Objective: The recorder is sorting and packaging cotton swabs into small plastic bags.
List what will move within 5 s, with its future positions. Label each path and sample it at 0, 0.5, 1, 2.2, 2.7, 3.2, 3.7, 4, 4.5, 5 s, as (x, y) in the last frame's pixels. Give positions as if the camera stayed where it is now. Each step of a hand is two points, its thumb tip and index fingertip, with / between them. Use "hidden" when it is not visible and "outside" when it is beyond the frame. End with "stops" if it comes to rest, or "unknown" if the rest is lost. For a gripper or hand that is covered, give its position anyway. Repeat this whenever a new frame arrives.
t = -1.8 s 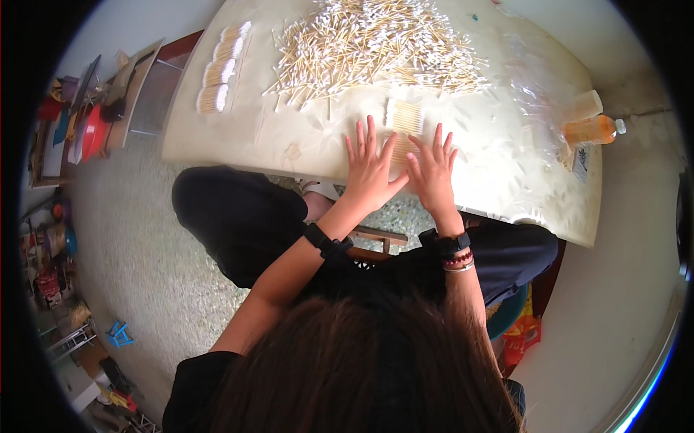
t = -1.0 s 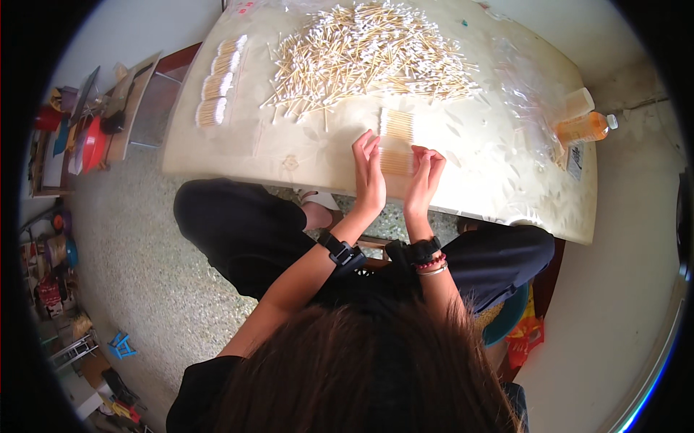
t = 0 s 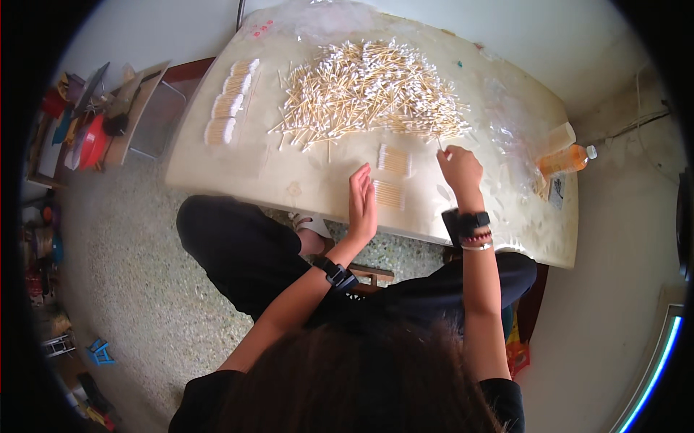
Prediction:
first bunch of cotton swabs: (388, 195) (388, 195) (390, 193) (389, 201) (384, 200) (378, 199) (379, 219) (377, 222) (384, 210) (382, 214)
single cotton swab: (439, 143) (436, 168) stops
left hand: (370, 181)/(367, 166) (366, 174)/(367, 161) (382, 201)/(388, 175) (377, 204)/(382, 200) (375, 206)/(381, 200) (373, 204)/(377, 193) (360, 224)/(371, 212) (363, 229)/(368, 219) (366, 220)/(364, 207) (365, 213)/(366, 196)
right hand: (442, 152)/(445, 159) (438, 178)/(436, 175) (397, 208)/(400, 181) (397, 207)/(399, 199) (389, 204)/(394, 199) (381, 183)/(388, 213) (376, 195)/(388, 230) (375, 202)/(384, 240) (392, 196)/(391, 211) (390, 193)/(383, 225)

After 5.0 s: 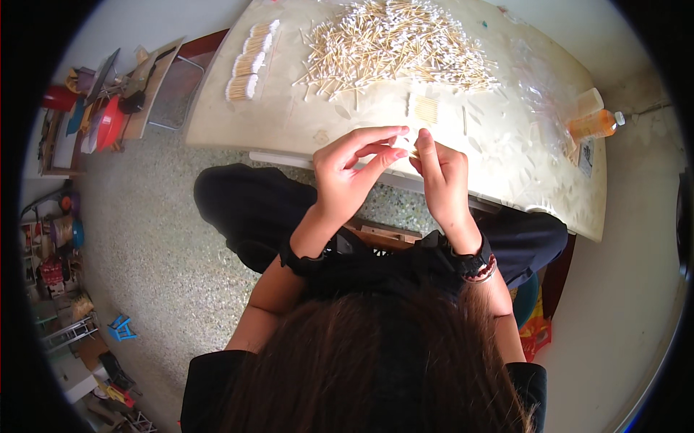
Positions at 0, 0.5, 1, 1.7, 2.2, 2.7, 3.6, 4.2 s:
first bunch of cotton swabs: (413, 153) (410, 155) (400, 162) (384, 170) (387, 154) (393, 144) (387, 153) (385, 158)
small clear plastic bag: (271, 114) (271, 114) (271, 114) (269, 112) (343, 136) (380, 137) (366, 142) (363, 143)
left hand: (395, 150)/(396, 132) (395, 152)/(398, 140) (394, 161)/(398, 145) (290, 111)/(277, 110) (345, 141)/(343, 133) (380, 147)/(376, 130) (375, 157)/(378, 146) (371, 160)/(374, 148)
right hand: (421, 131)/(413, 167) (416, 134)/(412, 173) (405, 141)/(401, 181) (381, 159)/(388, 187) (390, 142)/(394, 165) (396, 136)/(401, 153) (400, 160)/(397, 150) (393, 162)/(389, 150)

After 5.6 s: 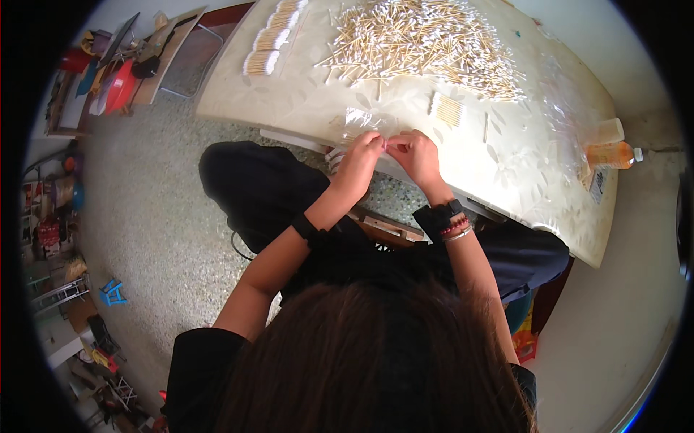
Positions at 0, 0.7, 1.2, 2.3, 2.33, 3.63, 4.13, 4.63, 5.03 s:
first bunch of cotton swabs: (384, 145) (370, 143) (369, 144) (366, 141) stops
left hand: (380, 148)/(385, 136) (362, 136)/(360, 106) (369, 168)/(361, 131) (357, 142)/(361, 135) (358, 142)/(361, 135) (349, 159)/(357, 127) (356, 165)/(356, 133) (355, 150)/(358, 144) (355, 151)/(358, 144)
right hand: (389, 150)/(389, 146) (385, 146)/(382, 140) (391, 146)/(388, 139) (381, 152)/(388, 148) (381, 151)/(389, 148) (389, 159)/(384, 126) (383, 149)/(379, 142) (384, 150)/(387, 149) (411, 154)/(410, 149)

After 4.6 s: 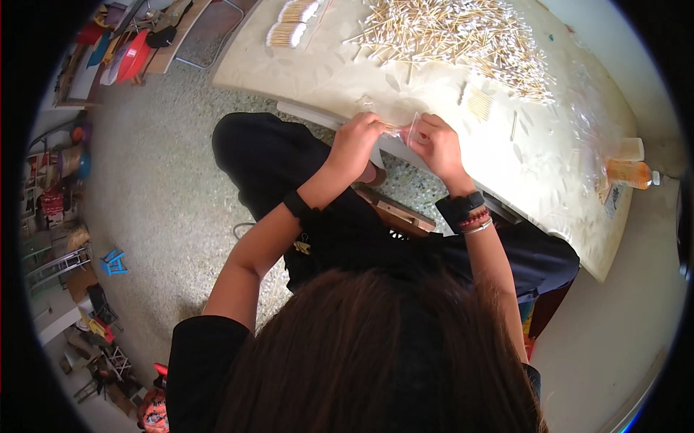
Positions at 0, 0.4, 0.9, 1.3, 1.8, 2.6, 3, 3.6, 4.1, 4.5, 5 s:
left hand: (380, 132)/(383, 127) (379, 133)/(383, 126) (382, 133)/(383, 119) (389, 145)/(385, 113) (394, 150)/(384, 109) (393, 125)/(379, 95) (393, 134)/(383, 100) (376, 135)/(375, 130) (375, 134)/(375, 125) (371, 128)/(370, 123) (389, 128)/(383, 103)
right hand: (409, 136)/(412, 135) (436, 142)/(436, 137) (418, 130)/(418, 125) (407, 123)/(409, 121) (406, 122)/(406, 118) (406, 131)/(404, 124) (405, 133)/(403, 124) (404, 141)/(398, 132) (404, 143)/(399, 135) (401, 139)/(397, 134) (407, 139)/(403, 134)

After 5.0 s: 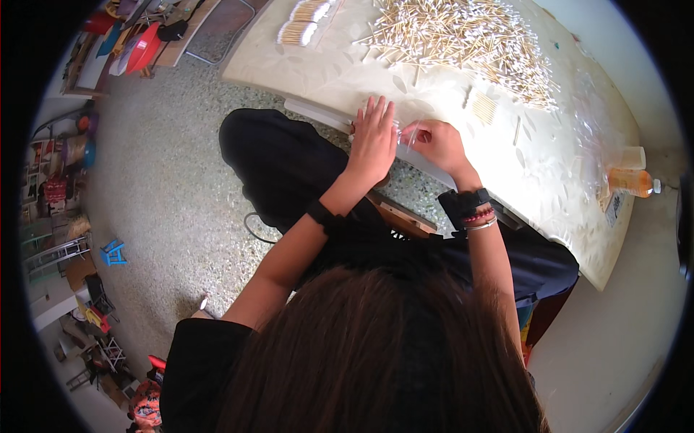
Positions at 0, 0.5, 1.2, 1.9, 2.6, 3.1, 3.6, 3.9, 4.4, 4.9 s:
small clear plastic bag: (399, 132) (404, 138) (340, 84) (330, 78) stops
left hand: (394, 129)/(389, 104) (401, 125)/(395, 98) (341, 78)/(345, 47) (465, 139)/(477, 110) (463, 141)/(475, 114) (464, 140)/(474, 114) (463, 141)/(472, 116) (463, 140)/(467, 120) stops
right hand: (411, 140)/(407, 135) (416, 138)/(417, 136) (426, 128)/(421, 129) unknown

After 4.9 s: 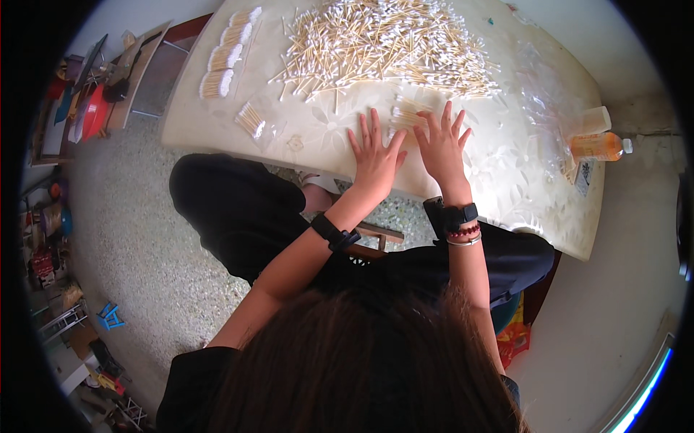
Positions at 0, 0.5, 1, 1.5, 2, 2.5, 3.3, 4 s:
second bunch of cotton swabs: (407, 119) (409, 125) (410, 131) (407, 139) (413, 143) (407, 146) stops
left hand: (402, 153)/(403, 129) (379, 107)/(379, 95) (383, 106)/(383, 94) (381, 115)/(383, 104) (393, 149)/(401, 118) (394, 155)/(403, 140) (391, 154)/(402, 145) (390, 156)/(399, 149)
right hand: (415, 128)/(421, 114) (452, 119)/(442, 116) (447, 124)/(435, 122) (437, 135)/(431, 128) (429, 152)/(428, 129) (414, 158)/(413, 134) (413, 154)/(413, 142) (414, 157)/(413, 151)

